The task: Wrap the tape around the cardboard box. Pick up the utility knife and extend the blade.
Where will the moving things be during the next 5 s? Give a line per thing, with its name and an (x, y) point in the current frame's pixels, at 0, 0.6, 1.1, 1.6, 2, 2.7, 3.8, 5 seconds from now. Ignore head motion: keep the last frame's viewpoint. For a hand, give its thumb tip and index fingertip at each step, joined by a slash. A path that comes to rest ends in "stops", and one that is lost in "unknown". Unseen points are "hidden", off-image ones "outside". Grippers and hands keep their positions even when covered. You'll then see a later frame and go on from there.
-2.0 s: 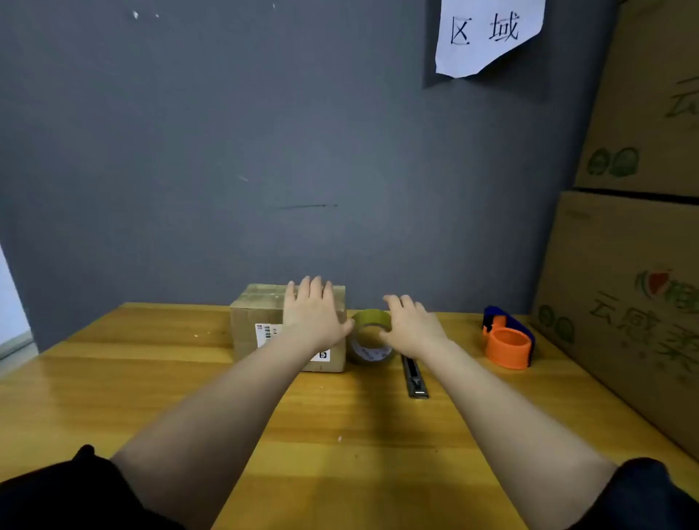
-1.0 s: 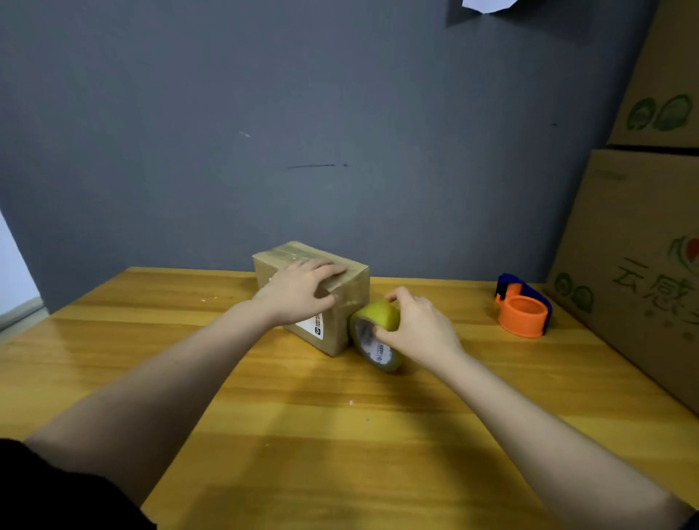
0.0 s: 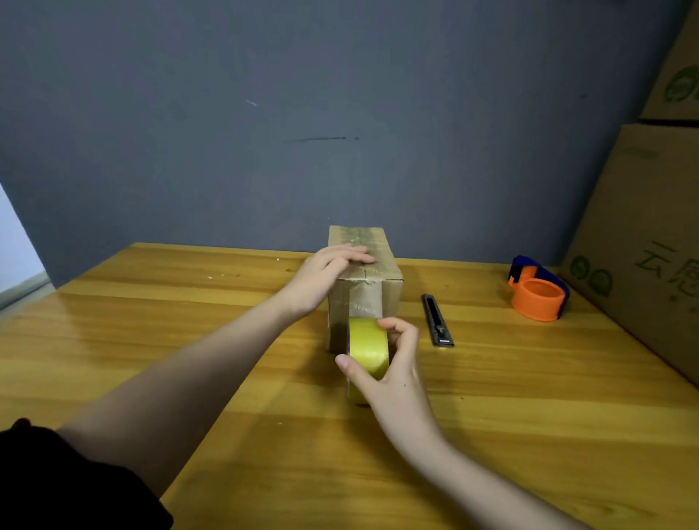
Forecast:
black utility knife: (437, 320) (437, 320) (437, 320) (437, 320) (441, 316) (459, 310) (446, 317) (454, 319)
left hand: (345, 259)/(375, 263) (343, 253)/(373, 261) (349, 241)/(373, 246) (475, 272)/(483, 269) (445, 319)/(426, 308) (437, 324)/(439, 305) (438, 314)/(449, 310) (443, 317)/(465, 317)
right hand: (338, 359)/(376, 325) (331, 372)/(370, 331) (377, 352)/(398, 318) (478, 318)/(466, 322) (455, 333)/(450, 315) (463, 331)/(470, 311) (446, 325)/(426, 325) (452, 321)/(449, 349)

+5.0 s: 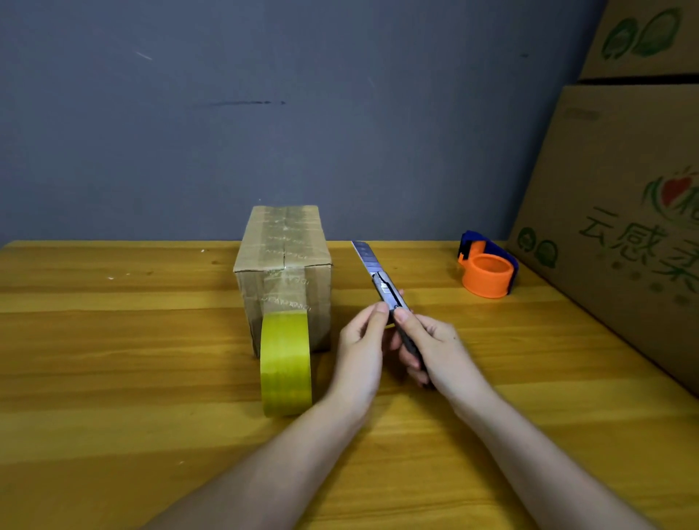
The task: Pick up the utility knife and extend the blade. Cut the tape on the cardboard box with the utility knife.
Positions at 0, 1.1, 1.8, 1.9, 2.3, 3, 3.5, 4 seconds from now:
yellowish tape roll: (285, 363) (285, 363) (285, 363) (285, 363) (275, 374) stops
black utility knife: (394, 308) (411, 294) (369, 303) (365, 305) (349, 321) (314, 324) (306, 329) (326, 324)
left hand: (386, 304)/(410, 302) (424, 304)/(412, 274) (257, 307)/(241, 249) (267, 325)/(243, 249) (282, 314)/(259, 241) (291, 330)/(263, 248) stops
right hand: (396, 309)/(393, 342) (403, 293)/(387, 306) (377, 286)/(355, 299) (374, 288)/(354, 303) (361, 305)/(346, 322) (362, 326)/(378, 312) (361, 325)/(385, 315) (408, 329)/(392, 304)

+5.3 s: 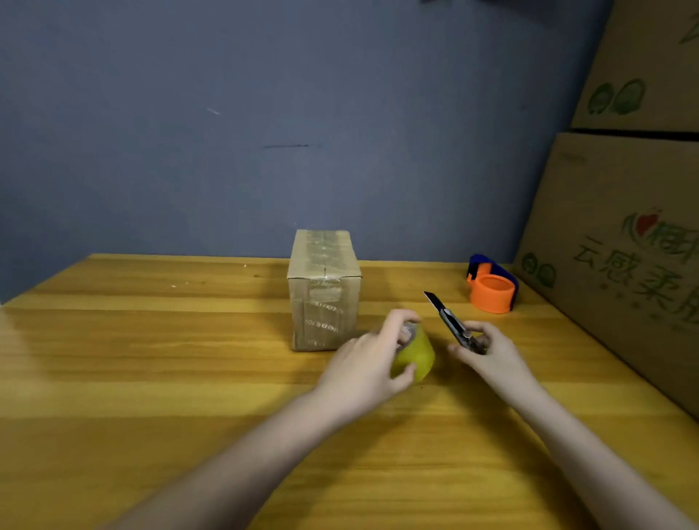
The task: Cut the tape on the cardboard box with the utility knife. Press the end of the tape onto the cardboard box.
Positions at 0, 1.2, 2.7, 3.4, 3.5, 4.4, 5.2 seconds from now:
small cardboard box: (324, 288) (324, 288) (325, 286) (330, 301) stops
yellowish tape roll: (413, 353) (443, 337) (442, 343) stops
black utility knife: (457, 327) (495, 350) (505, 370) stops
left hand: (418, 355)/(418, 303) (465, 378)/(474, 350) (302, 255)/(330, 257) (314, 274)/(336, 272) (323, 280)/(337, 273) (331, 307)/(336, 273) (331, 333)/(326, 267)
right hand: (447, 344)/(454, 328) (494, 355)/(511, 351) (328, 291)/(315, 305) (334, 318)/(326, 338) (334, 319)/(331, 341) (331, 315)/(323, 336) (353, 290)/(368, 267)

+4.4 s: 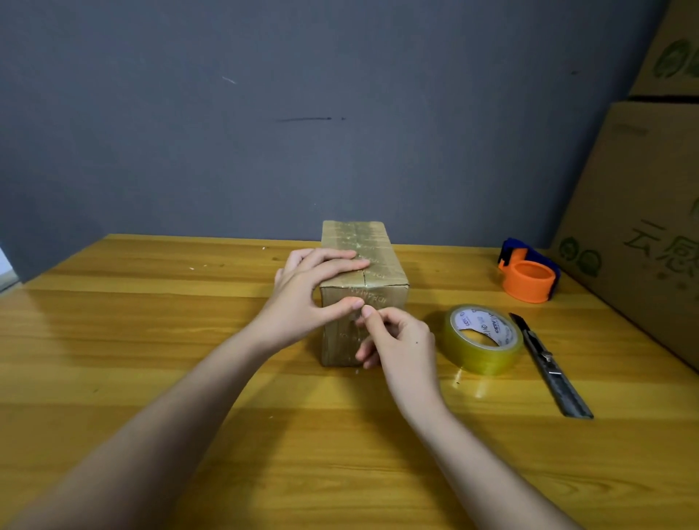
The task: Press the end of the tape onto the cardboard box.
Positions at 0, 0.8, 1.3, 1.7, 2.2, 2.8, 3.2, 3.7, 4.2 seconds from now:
left hand: (365, 296)/(370, 258) (363, 324)/(358, 252) (372, 282)/(358, 262) (374, 295)/(353, 260) (374, 320)/(347, 252) (366, 294)/(348, 263) (369, 313)/(348, 260) (354, 282)/(349, 263) (357, 288)/(348, 262)
right hand: (364, 305)/(355, 327) (391, 278)/(406, 252) (381, 282)/(381, 257) (378, 296)/(385, 258) (375, 310)/(387, 258) (374, 288)/(388, 260) (372, 307)/(388, 260) (376, 289)/(390, 263) (365, 291)/(390, 264)

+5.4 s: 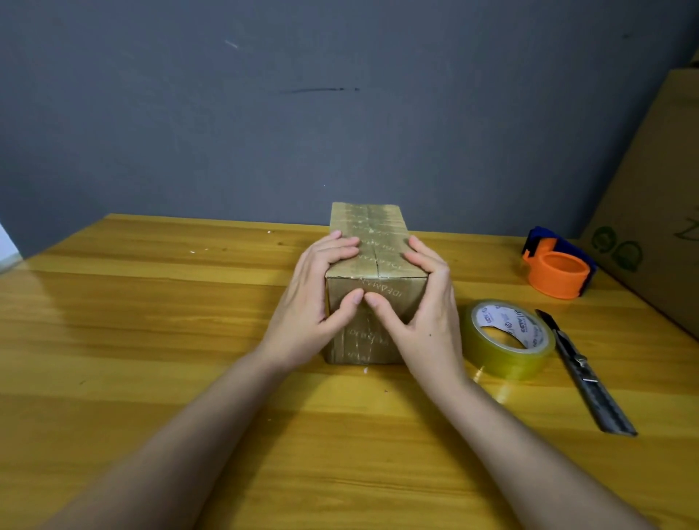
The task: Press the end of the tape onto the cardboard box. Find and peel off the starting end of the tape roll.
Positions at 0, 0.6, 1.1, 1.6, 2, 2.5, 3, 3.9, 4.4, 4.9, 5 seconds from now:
small cardboard box: (372, 283) (373, 283) (375, 283) (375, 283) (374, 282) (367, 271) (361, 266) (368, 267) stops
yellowish tape roll: (508, 339) (508, 339) (508, 339) (508, 339) (508, 339) (508, 339) (508, 339) (511, 331) (482, 307) stops
left hand: (360, 285)/(355, 246) (376, 294)/(357, 249) (388, 287)/(356, 250) (389, 318)/(355, 244) (386, 328)/(326, 228) (368, 327)/(334, 278) (370, 334)/(323, 273) (533, 385)/(511, 355) (507, 326)/(489, 308) (480, 301)/(518, 294) (471, 293)/(515, 313)
right hand: (367, 291)/(404, 253) (394, 290)/(404, 252) (398, 279)/(406, 252) (385, 309)/(405, 251) (377, 311)/(425, 247) (370, 305)/(396, 278) (364, 308)/(401, 276) (555, 295)/(534, 290) (509, 302)/(488, 278) (509, 321)/(501, 269) (505, 321)/(503, 268)

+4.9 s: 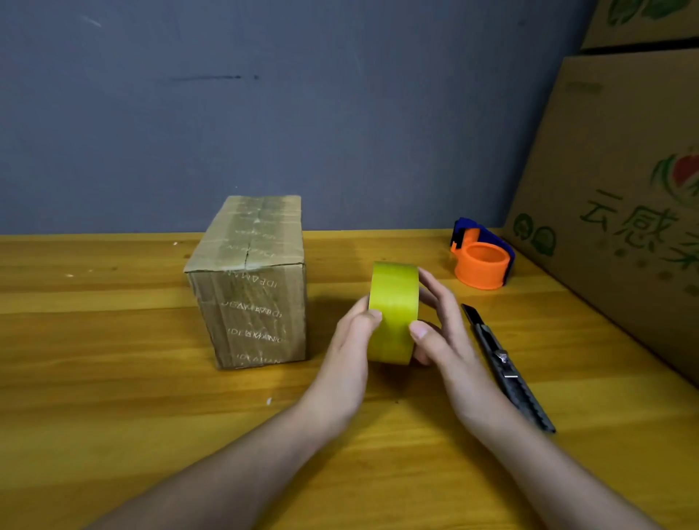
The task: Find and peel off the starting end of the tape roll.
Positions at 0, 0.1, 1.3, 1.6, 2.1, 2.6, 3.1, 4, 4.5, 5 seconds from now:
left hand: (385, 308)/(423, 297) (377, 299)/(421, 319) (384, 308)/(419, 307) (374, 305)/(413, 309) (388, 322)/(416, 296) (384, 317)/(414, 293) (382, 320)/(416, 297) (380, 354)/(405, 288) (418, 348)/(396, 295) (418, 354)/(403, 300)
right hand: (413, 329)/(411, 268) (409, 330)/(411, 267) (404, 333)/(414, 266) (404, 333)/(411, 267) (411, 329)/(409, 270) (408, 330)/(408, 271) (405, 332)/(409, 271) (418, 327)/(413, 273) (396, 322)/(397, 273) (398, 318)/(399, 306)

